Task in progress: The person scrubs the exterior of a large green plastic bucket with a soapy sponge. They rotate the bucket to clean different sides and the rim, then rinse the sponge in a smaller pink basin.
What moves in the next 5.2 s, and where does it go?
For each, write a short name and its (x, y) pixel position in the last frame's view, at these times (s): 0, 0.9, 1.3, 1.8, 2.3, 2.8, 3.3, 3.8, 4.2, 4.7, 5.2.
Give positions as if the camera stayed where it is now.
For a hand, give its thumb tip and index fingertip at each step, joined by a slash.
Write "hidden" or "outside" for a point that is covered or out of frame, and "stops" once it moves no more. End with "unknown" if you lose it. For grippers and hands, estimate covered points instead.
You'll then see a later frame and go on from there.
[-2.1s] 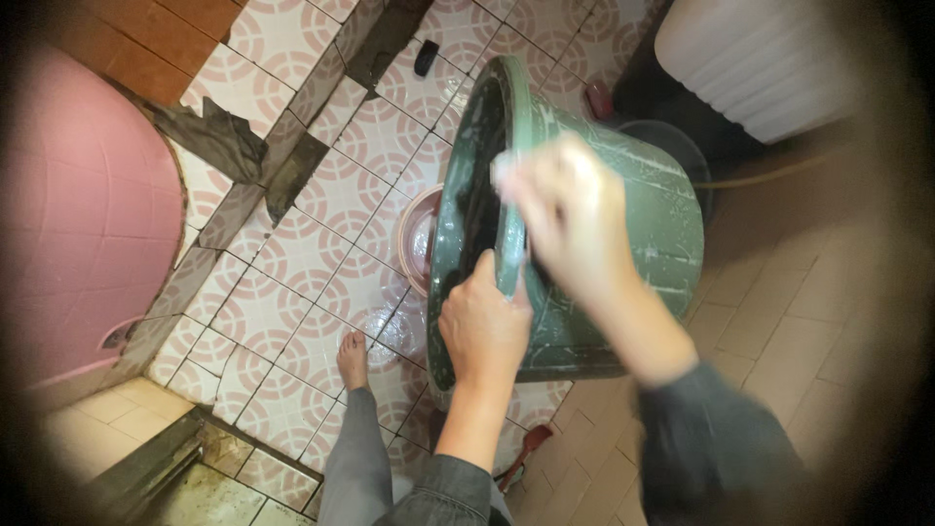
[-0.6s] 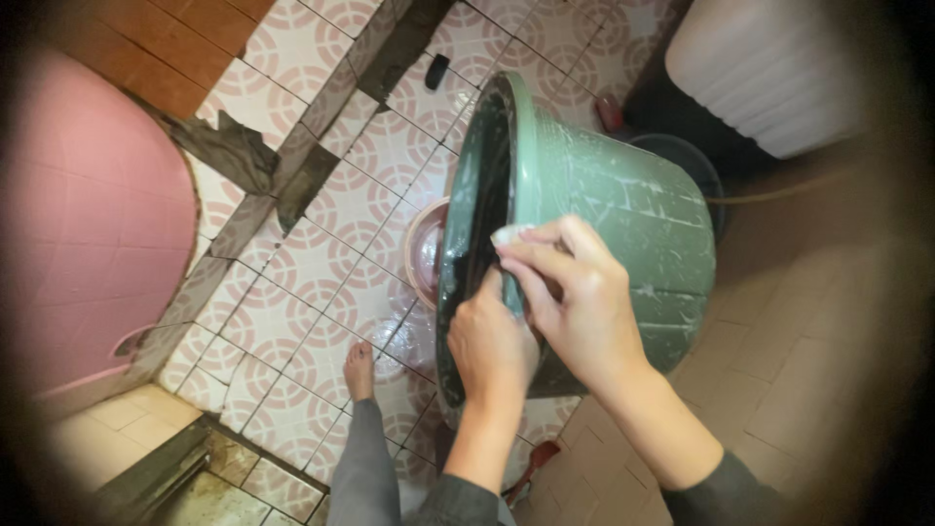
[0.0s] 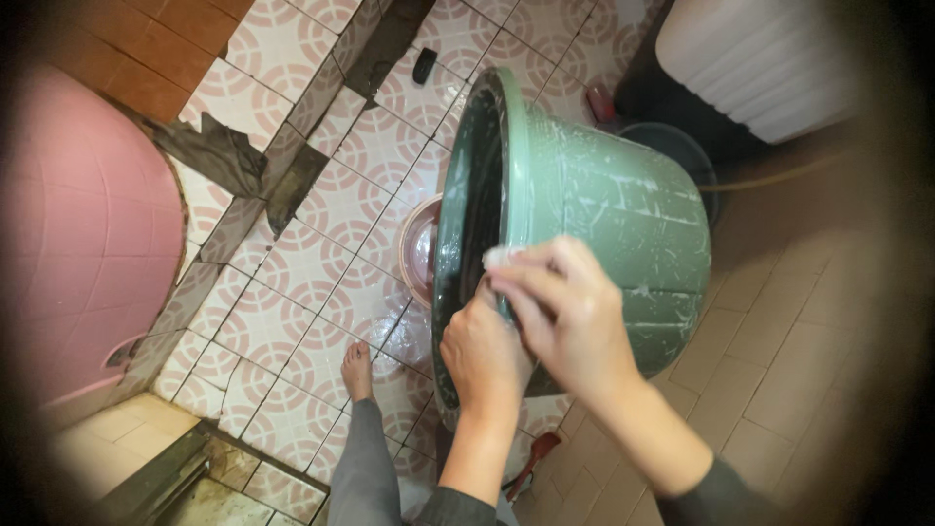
large green plastic bucket: (565, 237) (565, 235) (561, 244) (561, 249) (560, 240) (564, 246) (563, 260) (569, 260) (561, 267) stops
small soapy sponge: (501, 259) (502, 166) (494, 292) (503, 314) (501, 287) (507, 162) (528, 213) (525, 234) (531, 140) (523, 226) (518, 241)
left hand: (513, 290)/(503, 282) (508, 350)/(493, 350) (500, 302)/(499, 298) (500, 317)/(499, 311) (507, 328)/(492, 314) (491, 373)/(475, 366) (529, 300)/(514, 300) (532, 304)/(507, 305) (477, 389)/(461, 390) (521, 308)/(506, 313) (513, 304)/(501, 309)
right hand: (507, 282)/(503, 265) (495, 174)/(499, 165) (506, 315)/(489, 296) (516, 346)/(498, 320) (516, 330)/(499, 304) (509, 176)/(505, 161) (534, 236)/(524, 221) (522, 247)/(519, 231) (531, 146)/(528, 134) (531, 249)/(522, 231) (522, 257)/(506, 244)

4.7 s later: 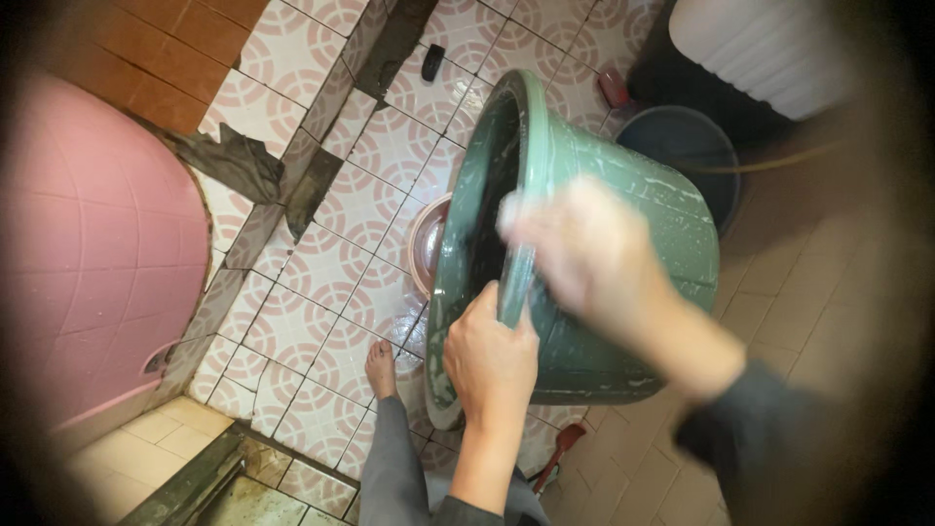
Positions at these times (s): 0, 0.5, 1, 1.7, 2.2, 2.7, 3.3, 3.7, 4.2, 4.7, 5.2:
large green plastic bucket: (567, 251) (563, 254) (560, 248) (561, 246) (568, 242) (583, 258) stops
small soapy sponge: (513, 213) (507, 229) (500, 246) (525, 145) (539, 169) (553, 218) (598, 157) (534, 322) (560, 318) (563, 274) (518, 303)
left hand: (521, 296)/(507, 302) (513, 292)/(501, 299) (510, 297)/(488, 299) (512, 306)/(497, 312) (503, 302)/(489, 302) (501, 299)/(470, 285) (481, 300)/(473, 299) (481, 298)/(469, 298) (479, 292)/(463, 295) (493, 298)/(470, 295) (476, 296)/(473, 294)
right hand: (522, 236)/(512, 219) (512, 245)/(495, 233) (518, 273)/(502, 253) (522, 158)/(519, 135) (551, 205)/(551, 183) (570, 254)/(561, 226) (588, 185)/(591, 142) (531, 365)/(533, 311) (529, 365)/(549, 307) (530, 325)/(563, 266) (488, 354)/(499, 298)

